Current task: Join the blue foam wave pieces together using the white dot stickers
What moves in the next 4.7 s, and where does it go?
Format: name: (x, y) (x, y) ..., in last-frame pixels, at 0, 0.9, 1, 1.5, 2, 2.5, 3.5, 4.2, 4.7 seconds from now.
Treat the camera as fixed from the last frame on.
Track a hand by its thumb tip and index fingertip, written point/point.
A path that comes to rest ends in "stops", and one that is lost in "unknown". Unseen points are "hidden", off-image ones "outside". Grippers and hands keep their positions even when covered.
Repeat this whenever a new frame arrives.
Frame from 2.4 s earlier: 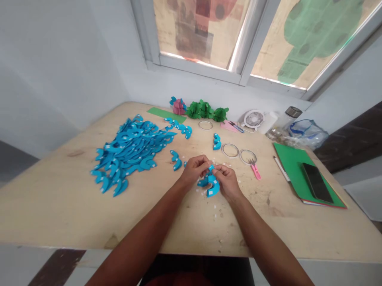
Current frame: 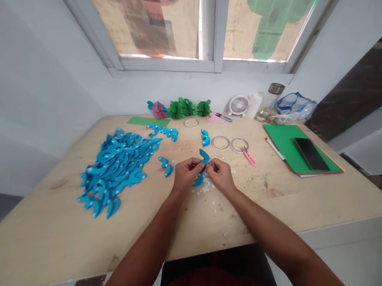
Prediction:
blue foam wave chain: (204, 160) (204, 161) (204, 160) (203, 160) (201, 160) (202, 160) (211, 154) stops
right hand: (208, 168)/(208, 171) (209, 168)/(207, 170) (209, 167)/(207, 170) (207, 165)/(207, 170) (209, 163)/(209, 168) (208, 162)/(206, 167) (212, 159)/(209, 162) stops

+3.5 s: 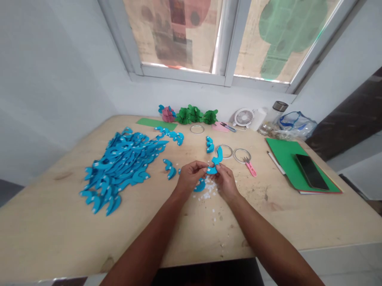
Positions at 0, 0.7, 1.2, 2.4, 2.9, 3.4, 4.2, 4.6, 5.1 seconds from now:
left hand: (210, 171)/(209, 168) (209, 169)/(210, 166) (206, 169)/(207, 166) (206, 169)/(209, 170) (206, 169)/(209, 172) (206, 170)/(209, 170) (204, 169)/(207, 171) (200, 166)/(203, 165) (195, 169)/(199, 166)

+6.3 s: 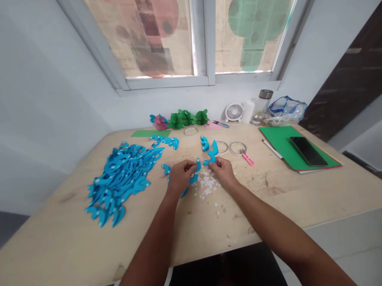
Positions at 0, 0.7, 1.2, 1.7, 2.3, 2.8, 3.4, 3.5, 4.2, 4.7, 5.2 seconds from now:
blue foam wave chain: (212, 155) (205, 161) (204, 160) (200, 167) (198, 167) (201, 165) stops
curved blue foam piece: (197, 167) (197, 167) (199, 165) (198, 163) (183, 164) (187, 164) (189, 163) (190, 162) (178, 168) (179, 165) (173, 168)
left hand: (198, 167)/(198, 168) (195, 162)/(193, 161) (195, 161)/(192, 160) (199, 162)/(198, 161) (196, 161)/(195, 159) (197, 161)/(199, 160) (198, 162)/(198, 157) (198, 162)/(196, 157) (203, 169)/(202, 162) stops
right hand: (210, 164)/(211, 168) (202, 171)/(204, 174) (201, 173)/(203, 175) (202, 177)/(202, 180) (204, 167)/(205, 167) (203, 168)/(205, 172) (205, 167)/(206, 170) (206, 166)/(207, 168) (205, 166)/(207, 169) (207, 165)/(208, 166) (208, 165)/(210, 167)

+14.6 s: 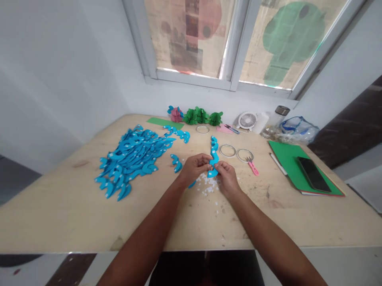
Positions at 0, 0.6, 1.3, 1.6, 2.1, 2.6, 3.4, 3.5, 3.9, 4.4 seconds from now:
blue foam wave chain: (214, 164) (214, 163) (218, 160) (219, 160) (221, 159) (220, 158) (218, 159) (218, 159) (217, 160) (208, 166)
curved blue foam piece: (215, 158) (216, 158) (221, 154) (222, 154) (224, 154) (224, 154) (221, 155) (220, 155) (219, 156) (209, 161)
left hand: (214, 168)/(213, 162) (213, 167)/(213, 159) (218, 171)/(216, 166) (217, 170)/(215, 167) (218, 172)/(217, 165) (216, 170)/(215, 165) (217, 168)/(214, 166) (217, 167)/(214, 167) (217, 167)/(214, 169) (211, 159)/(209, 161)
right hand: (215, 165)/(215, 169) (215, 165)/(216, 168) (220, 162)/(220, 163) (220, 162)/(220, 163) (222, 161)/(222, 163) (221, 161)/(221, 163) (219, 163)/(218, 163) (218, 164)/(218, 164) (217, 164)/(217, 166) (209, 170)/(211, 174)

